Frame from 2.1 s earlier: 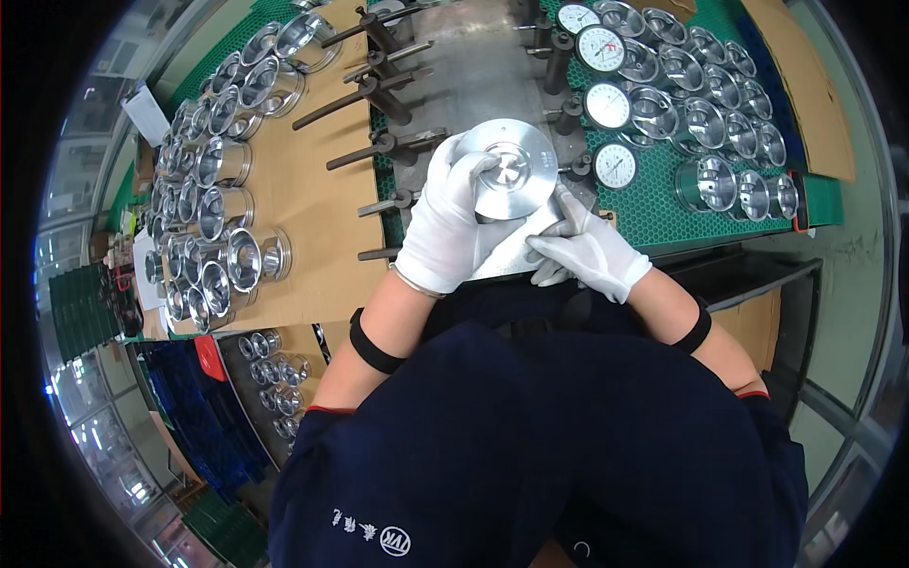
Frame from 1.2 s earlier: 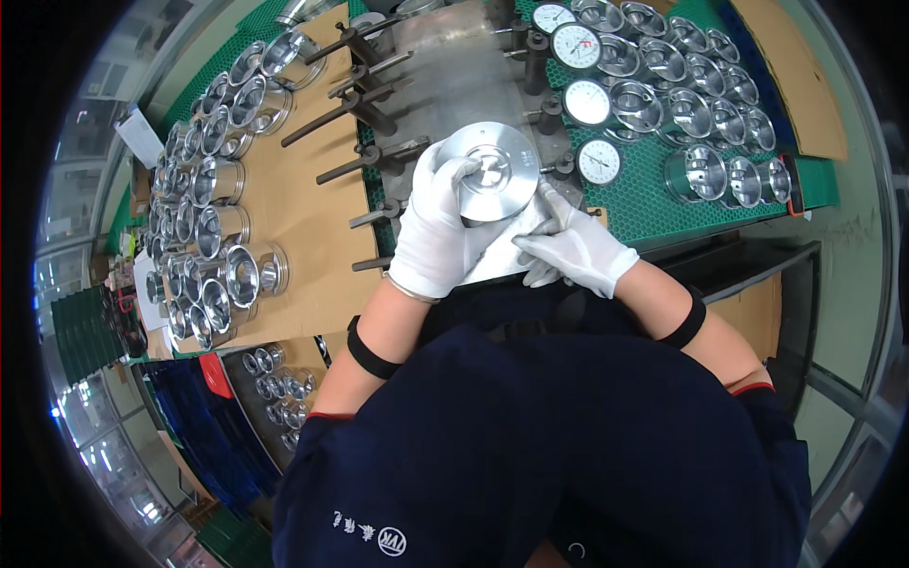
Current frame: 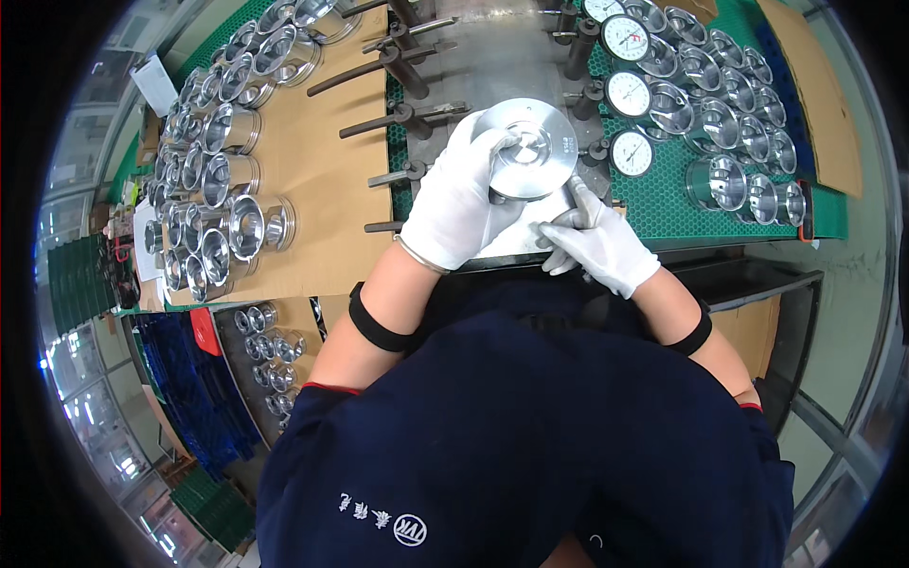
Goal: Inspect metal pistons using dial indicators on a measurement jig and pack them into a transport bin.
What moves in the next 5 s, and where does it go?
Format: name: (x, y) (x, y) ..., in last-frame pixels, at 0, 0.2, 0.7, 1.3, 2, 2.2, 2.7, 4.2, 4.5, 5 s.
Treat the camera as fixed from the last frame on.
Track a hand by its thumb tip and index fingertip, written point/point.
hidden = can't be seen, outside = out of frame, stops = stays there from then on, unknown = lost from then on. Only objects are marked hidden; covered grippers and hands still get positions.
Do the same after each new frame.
shiny metal piston: (525, 149) (526, 148) (526, 147) (524, 146) (521, 146) (521, 146) (534, 203) hidden (479, 210) (535, 207)
left hand: (520, 206)/(512, 133) (521, 203)/(511, 131) (519, 202)/(512, 131) (525, 190)/(512, 129) (515, 181)/(510, 130) (513, 193)/(517, 133) (528, 227)/(514, 174) (679, 186)/(701, 139) (637, 215)/(672, 165) (541, 235)/(479, 117)
right hand: (548, 231)/(576, 184) (547, 230)/(573, 182) (546, 231)/(578, 181) (543, 227)/(576, 182) (542, 227)/(569, 177) (547, 226)/(569, 169) (630, 160)/(644, 112) (537, 179)/(499, 164) (533, 184)/(509, 160) (534, 202)/(557, 148)

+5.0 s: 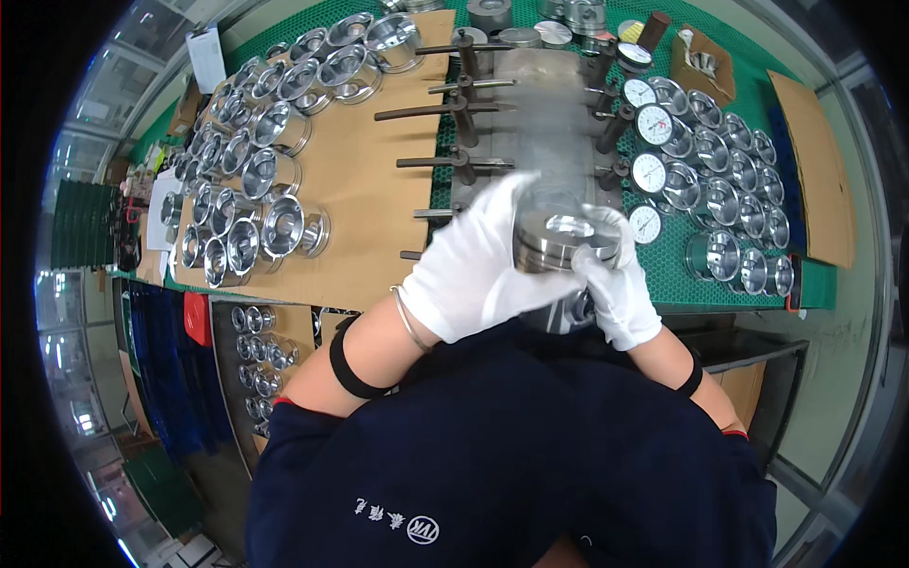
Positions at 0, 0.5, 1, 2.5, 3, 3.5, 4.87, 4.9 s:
shiny metal piston: (564, 258) (561, 230) (558, 215) (696, 312) (662, 238) (642, 242) outside outside
shiny metal piston: (679, 187) (679, 187) (679, 187) (679, 187) (679, 187) (664, 190) outside outside
shiny metal piston: (714, 256) (714, 256) (714, 256) (714, 256) (714, 256) (714, 256) (685, 395) (683, 412)
shiny metal piston: (716, 203) (716, 203) (716, 203) (716, 203) (716, 203) (716, 203) (711, 380) (711, 397)
left hand: (570, 281)/(534, 175) (550, 267)/(548, 191) (547, 255)/(557, 195) (565, 383)/(637, 316) (511, 563)/(561, 547) (589, 413)/(598, 391) (713, 374)/(715, 357) (714, 391)/(716, 373)
right hand: (561, 255)/(585, 212) (543, 271)/(599, 188) (558, 281)/(583, 250) (714, 320)/(703, 304) (671, 248)/(677, 244) (655, 212)/(650, 197) outside outside

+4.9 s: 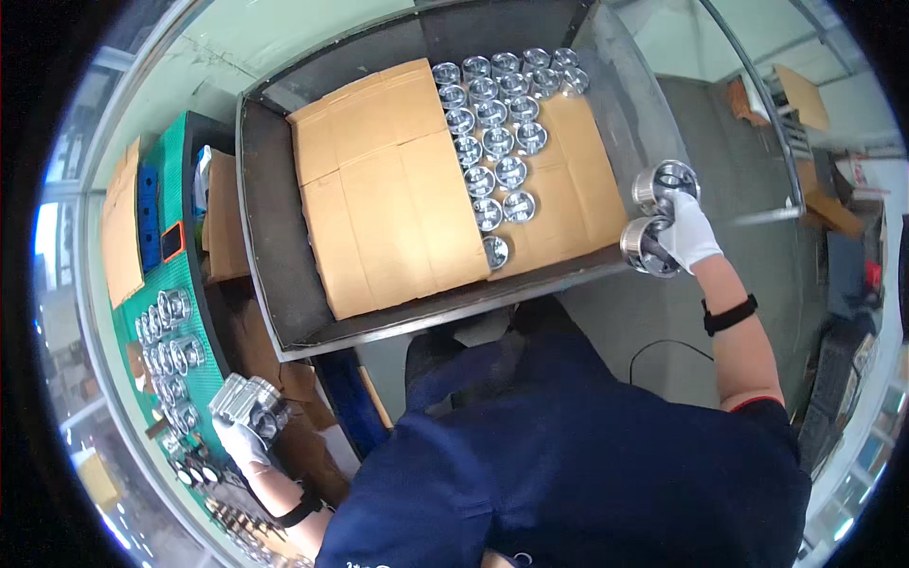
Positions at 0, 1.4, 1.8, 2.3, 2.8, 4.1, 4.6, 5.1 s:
shiny metal piston: (649, 246) (587, 139) (586, 137) (587, 136) (597, 126) stops
shiny metal piston: (668, 187) (584, 108) (584, 107) (585, 106) stops
shiny metal piston: (263, 406) (578, 166) (570, 139) (565, 136) (570, 129) stops
shiny metal piston: (234, 400) (559, 135) (555, 108) stops
left hand: (229, 404)/(226, 393) (567, 164)/(564, 151) (557, 131)/(556, 121) (564, 157)/(566, 147) (547, 206)/(540, 194) (308, 414)/(293, 402) (220, 386)/(204, 389) (197, 341)/(187, 340)
right hand: (664, 225)/(660, 199) (588, 132)/(580, 113) (587, 129)/(578, 113) (588, 129)/(579, 113) (593, 218)/(590, 215) (441, 286)/(437, 263) (355, 279)/(357, 257) (211, 299)/(205, 283)

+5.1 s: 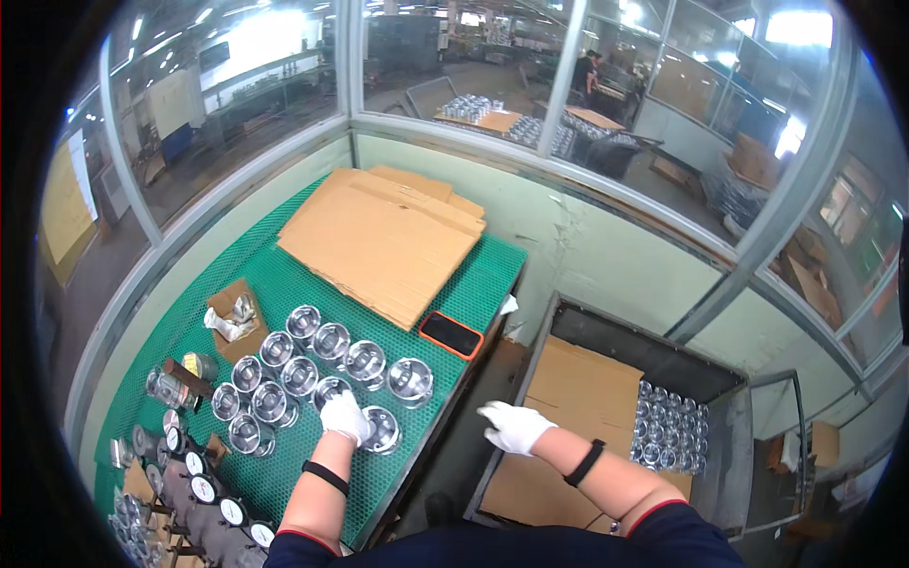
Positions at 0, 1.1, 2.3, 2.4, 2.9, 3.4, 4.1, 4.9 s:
shiny metal piston: (376, 429) (351, 455) (670, 488) (688, 484) (681, 508) (654, 502) stops
shiny metal piston: (332, 395) (318, 421) (654, 446) (677, 448) (684, 485) (655, 479) (659, 477) (663, 477)
shiny metal piston: (411, 381) (402, 411) outside (734, 550) (708, 504) (677, 510) (664, 507) (675, 500)
shiny metal piston: (365, 364) (374, 374) (748, 539) (756, 519) (716, 479) (684, 486) (671, 484) (680, 478)
left hand: (368, 417)/(344, 398) (346, 444)/(327, 424) (654, 465)/(655, 435) (673, 466)/(676, 442) (673, 503)/(677, 495) (647, 494)/(650, 488) (653, 493)/(655, 484) (659, 509)/(656, 501)
right hand: (490, 432)/(482, 411) (389, 391)/(383, 384) (729, 562)/(737, 550) (740, 543)/(749, 528) (713, 497)/(710, 491) (679, 502)/(677, 497) (667, 499)/(666, 493) (701, 495)/(698, 489)

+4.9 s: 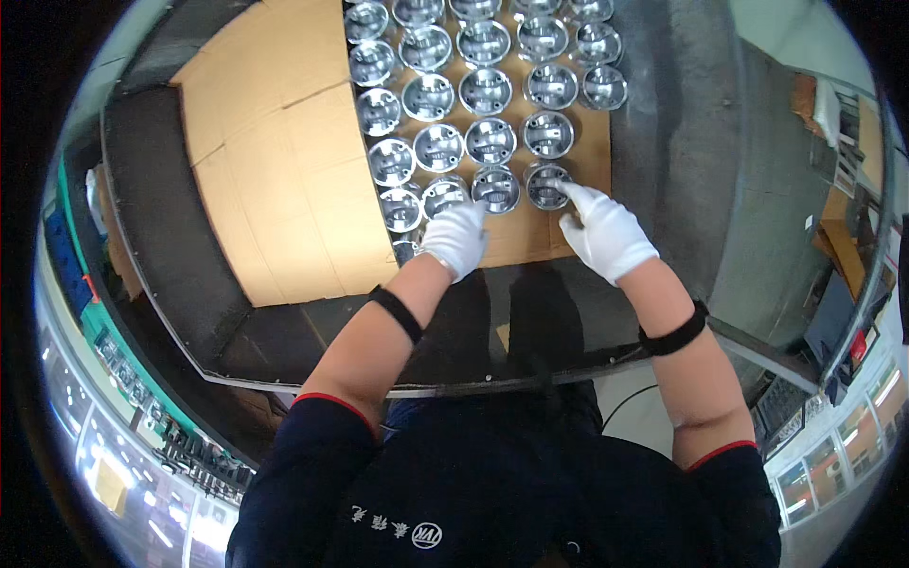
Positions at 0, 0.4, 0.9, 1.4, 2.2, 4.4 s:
shiny metal piston: hidden hidden hidden hidden (107, 354) (447, 450)
shiny metal piston: (101, 355) (101, 355) (101, 355) (101, 355) (101, 355) (462, 448)
shiny metal piston: (123, 377) (123, 377) (123, 377) (123, 377) (123, 377) (136, 361)
left hand: (482, 232)/(477, 210) (327, 319)/(314, 292) (333, 439)/(318, 423) (290, 443)/(276, 433) (321, 490)/(321, 488) (125, 373)/(116, 371)
right hand: (572, 219)/(570, 191) (596, 352)/(603, 319) (520, 434)/(525, 408) (371, 441)/(370, 417) (111, 354)/(101, 349) (442, 461)/(456, 443)

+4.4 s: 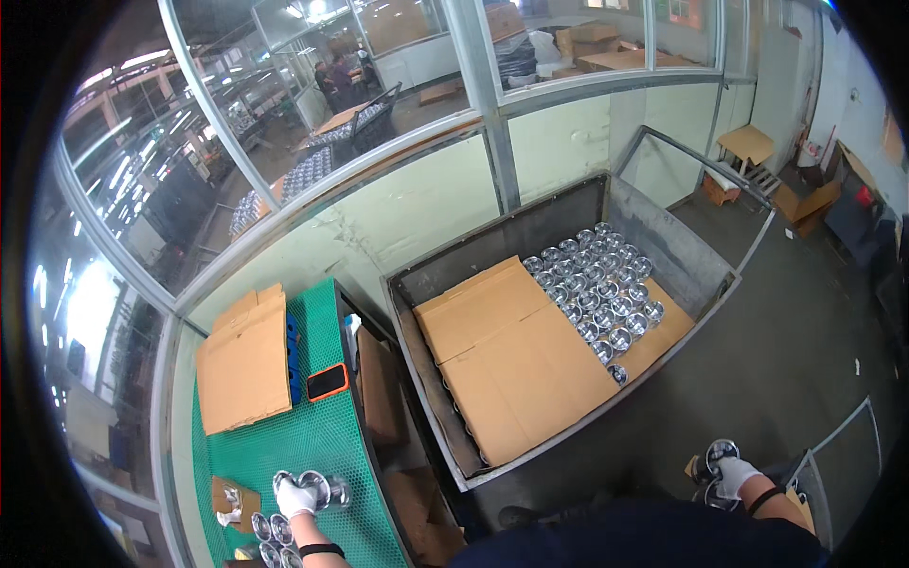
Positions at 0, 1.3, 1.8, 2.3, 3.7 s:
shiny metal piston: (714, 491) (705, 285) (683, 307) stops
shiny metal piston: (721, 456) (685, 262) (667, 288) stops
shiny metal piston: (324, 491) (638, 335) (665, 349) (665, 352) (659, 371)
shiny metal piston: (288, 487) (601, 319) (630, 352) (637, 357) (636, 371)
left hand: (309, 484)/(289, 480) (621, 336)/(599, 322) (656, 349)/(627, 349) (658, 348)/(637, 359) (648, 373)/(639, 377)
right hand: (717, 490)/(716, 471) (700, 265)/(694, 264) (677, 290)/(672, 290) (666, 302)/(657, 290) (664, 362)/(665, 355)

